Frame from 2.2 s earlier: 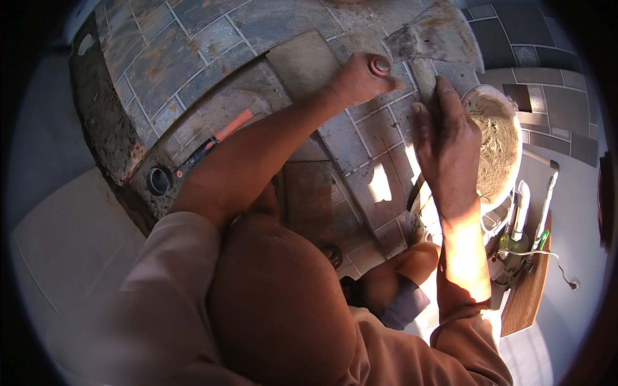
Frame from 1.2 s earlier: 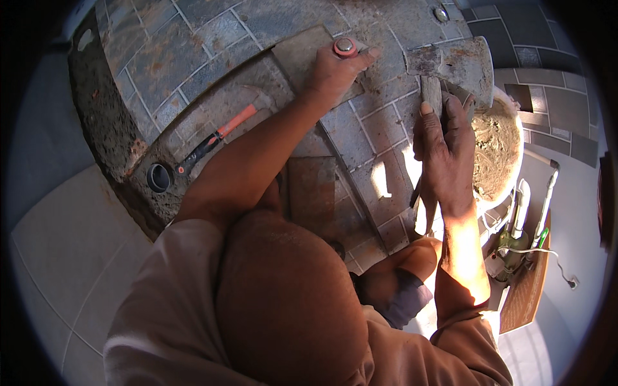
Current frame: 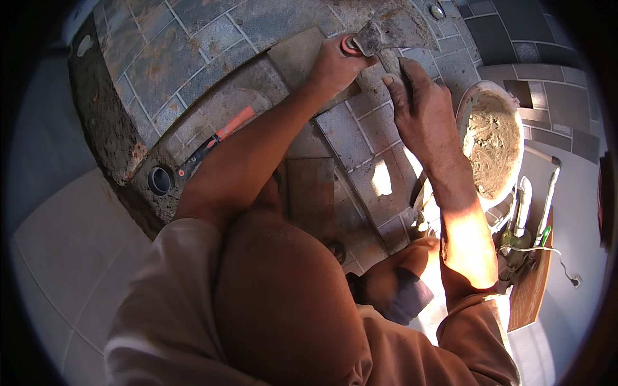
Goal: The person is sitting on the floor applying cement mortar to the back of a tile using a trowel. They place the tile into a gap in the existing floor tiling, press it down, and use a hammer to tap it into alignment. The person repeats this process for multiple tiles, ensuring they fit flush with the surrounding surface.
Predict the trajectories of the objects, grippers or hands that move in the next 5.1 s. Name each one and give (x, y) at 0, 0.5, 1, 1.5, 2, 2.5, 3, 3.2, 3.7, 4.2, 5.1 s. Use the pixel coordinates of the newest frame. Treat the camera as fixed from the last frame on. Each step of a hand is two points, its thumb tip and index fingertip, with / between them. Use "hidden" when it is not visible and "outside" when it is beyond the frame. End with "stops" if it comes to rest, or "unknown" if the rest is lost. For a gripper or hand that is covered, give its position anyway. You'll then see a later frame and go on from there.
wooden-handled hatchet: (392, 63) (418, 65) (393, 72) (381, 64) (384, 32) (370, 20) (372, 19) (375, 45) (388, 39) (380, 46) (389, 39)
chisel with red handle: (350, 47) (354, 55) (356, 59) (350, 54) (342, 38) (330, 28) (340, 40) (348, 44) (343, 46) (348, 47) (351, 46)
left hand: (388, 55)/(371, 55) (384, 64)/(371, 66) (394, 64)/(376, 65) (384, 63)/(369, 61) (370, 48)/(359, 44) (361, 37)/(350, 34) (373, 46)/(357, 50) (381, 48)/(367, 49) (373, 56)/(359, 56) (383, 56)/(366, 57) (381, 57)/(365, 55)
right hand: (393, 83)/(402, 67) (408, 82)/(417, 69) (393, 93)/(400, 75) (386, 75)/(394, 60) (373, 52)/(382, 38) (367, 38)/(375, 26) (368, 37)/(379, 22) (379, 60)/(386, 46) (374, 60)/(384, 48) (376, 67)/(384, 53) (383, 51)/(396, 46)

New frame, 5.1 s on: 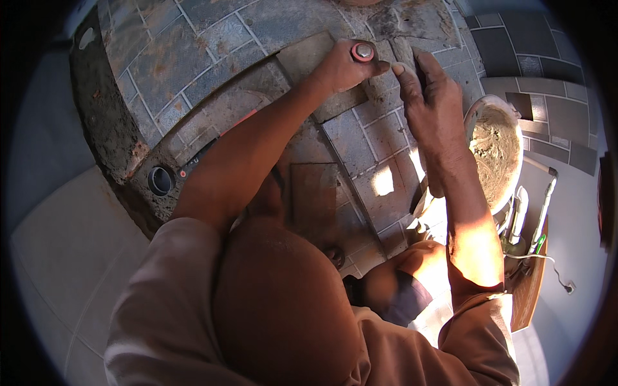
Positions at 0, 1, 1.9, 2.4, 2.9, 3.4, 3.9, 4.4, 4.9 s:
wooden-handled hatchet: (403, 52) (411, 75) (427, 86) (414, 61) (387, 62) (369, 74) (394, 46) (392, 37) (368, 63)
chisel with red handle: (362, 54) (367, 74) (352, 61) (360, 64) (354, 71) (343, 74) (356, 60) (348, 59) (341, 71)
left hand: (391, 67)/(375, 64) (393, 91)/(378, 88) (383, 72)/(367, 75) (384, 76)/(374, 71) (381, 79)/(369, 75) (371, 79)/(362, 73) (383, 70)/(374, 66) (375, 69)/(363, 63) (364, 75)/(360, 67)
right hand: (397, 64)/(409, 58) (402, 92)/(408, 77) (416, 103)/(418, 88) (398, 85)/(406, 66) (391, 79)/(396, 64) (378, 91)/(382, 75) (388, 65)/(401, 50) (387, 54)/(396, 39) (372, 75)/(380, 58)

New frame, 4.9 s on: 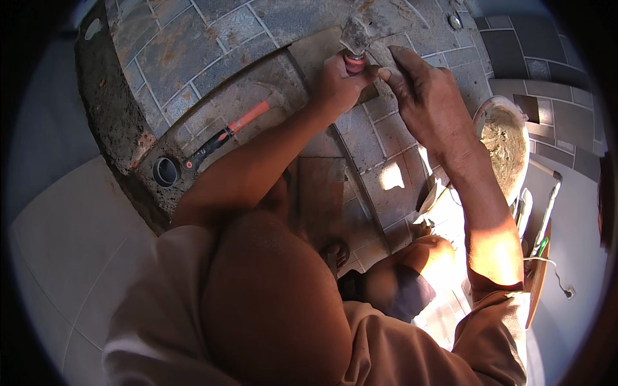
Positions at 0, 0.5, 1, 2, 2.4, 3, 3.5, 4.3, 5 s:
wooden-handled hatchet: (383, 56) (413, 77) (423, 103) (426, 110) stops
chisel with red handle: (354, 64) (312, 39) (300, 70) (407, 91) (402, 96) (413, 113) stops
pointed trowel: hidden hidden hidden hidden hidden (423, 201) (411, 197) (342, 103) (341, 127)
left hand: (376, 69)/(373, 61) (337, 37)/(324, 34) (310, 85)/(307, 72) (190, 231)/(187, 225) (166, 170)/(162, 166) (197, 27)/(184, 24) (199, 29)/(185, 25) (189, 28)/(172, 27) (191, 27)/(172, 25)
right hand: (388, 68)/(395, 53) (407, 83)/(419, 82) (414, 110)/(428, 104) (400, 94)/(410, 101) (394, 101)/(409, 104) (414, 219)/(429, 215) (410, 221)/(415, 220) (334, 115)/(320, 116) (309, 136)/(308, 144)

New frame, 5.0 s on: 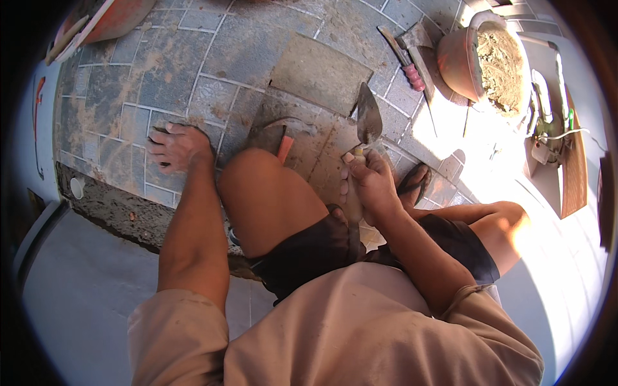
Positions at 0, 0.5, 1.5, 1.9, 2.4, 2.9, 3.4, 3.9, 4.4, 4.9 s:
pointed trowel: (367, 130) (354, 119) (347, 108) (361, 112) (362, 74) (351, 70) (345, 74) (344, 98) (345, 107) (349, 126)
right hand: (349, 155)/(351, 159) (329, 141)/(334, 146) (355, 123)/(343, 135) (361, 137)/(366, 141) (370, 108)/(380, 106) (353, 101)/(363, 99) (355, 100)/(362, 93) (351, 120)/(358, 113) (353, 133)/(360, 130) (351, 149)/(344, 163)

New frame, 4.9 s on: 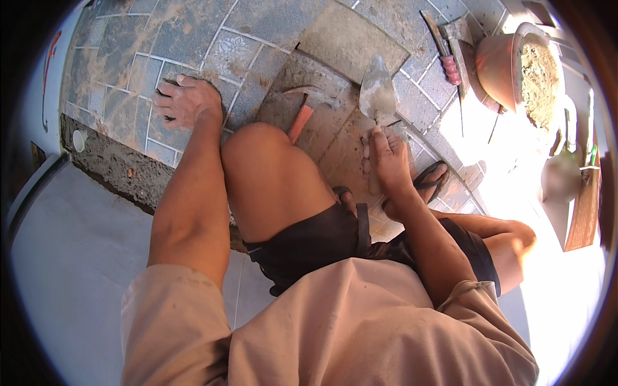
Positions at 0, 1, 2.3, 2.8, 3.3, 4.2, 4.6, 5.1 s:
pointed trowel: (377, 106) (357, 90) (351, 76) (356, 66) (340, 85) (369, 82) (432, 82) (433, 76)
right hand: (375, 131)/(364, 145) (354, 111)/(347, 124) (347, 109)/(349, 123) (353, 92)/(350, 108) (354, 102)/(358, 116) (380, 105)/(363, 107) (438, 128)/(442, 116) (451, 117)/(457, 109)

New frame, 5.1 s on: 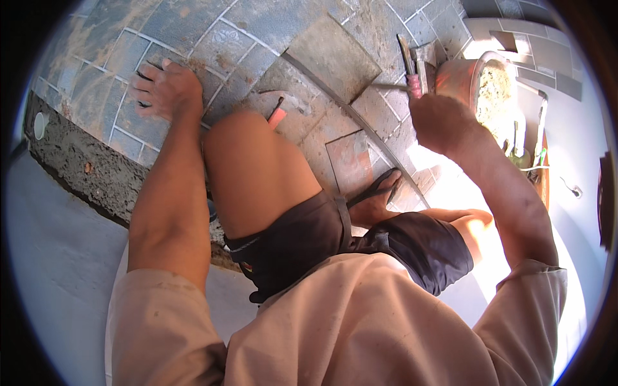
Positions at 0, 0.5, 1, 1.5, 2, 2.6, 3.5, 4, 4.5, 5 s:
pointed trowel: (402, 89) (426, 89) (425, 88) (425, 88) (425, 88) (425, 88) (432, 83) (429, 83) (317, 153) (290, 160)
reddish-brown cut tile: (351, 164) (351, 164) (351, 164) (351, 164) (351, 164) (354, 162) (368, 210) (323, 205) (286, 210) (292, 212)
left hand: (167, 62)/(143, 66) (168, 62)/(145, 65) (160, 67)/(137, 72) (160, 65)/(138, 70) (154, 65)/(136, 70) (181, 92)/(183, 99) (330, 134)/(374, 106) (204, 116)/(308, 82) (244, 154)/(273, 134) (257, 161)/(278, 144)
right hand: (416, 124)/(420, 117) (414, 109)/(420, 108) (343, 76)/(368, 63) (300, 61)/(312, 31) (277, 154)/(280, 147) (347, 170)/(368, 161) (407, 109)/(424, 99) (401, 101)/(412, 99) (332, 182)/(331, 174) (320, 186)/(317, 181)

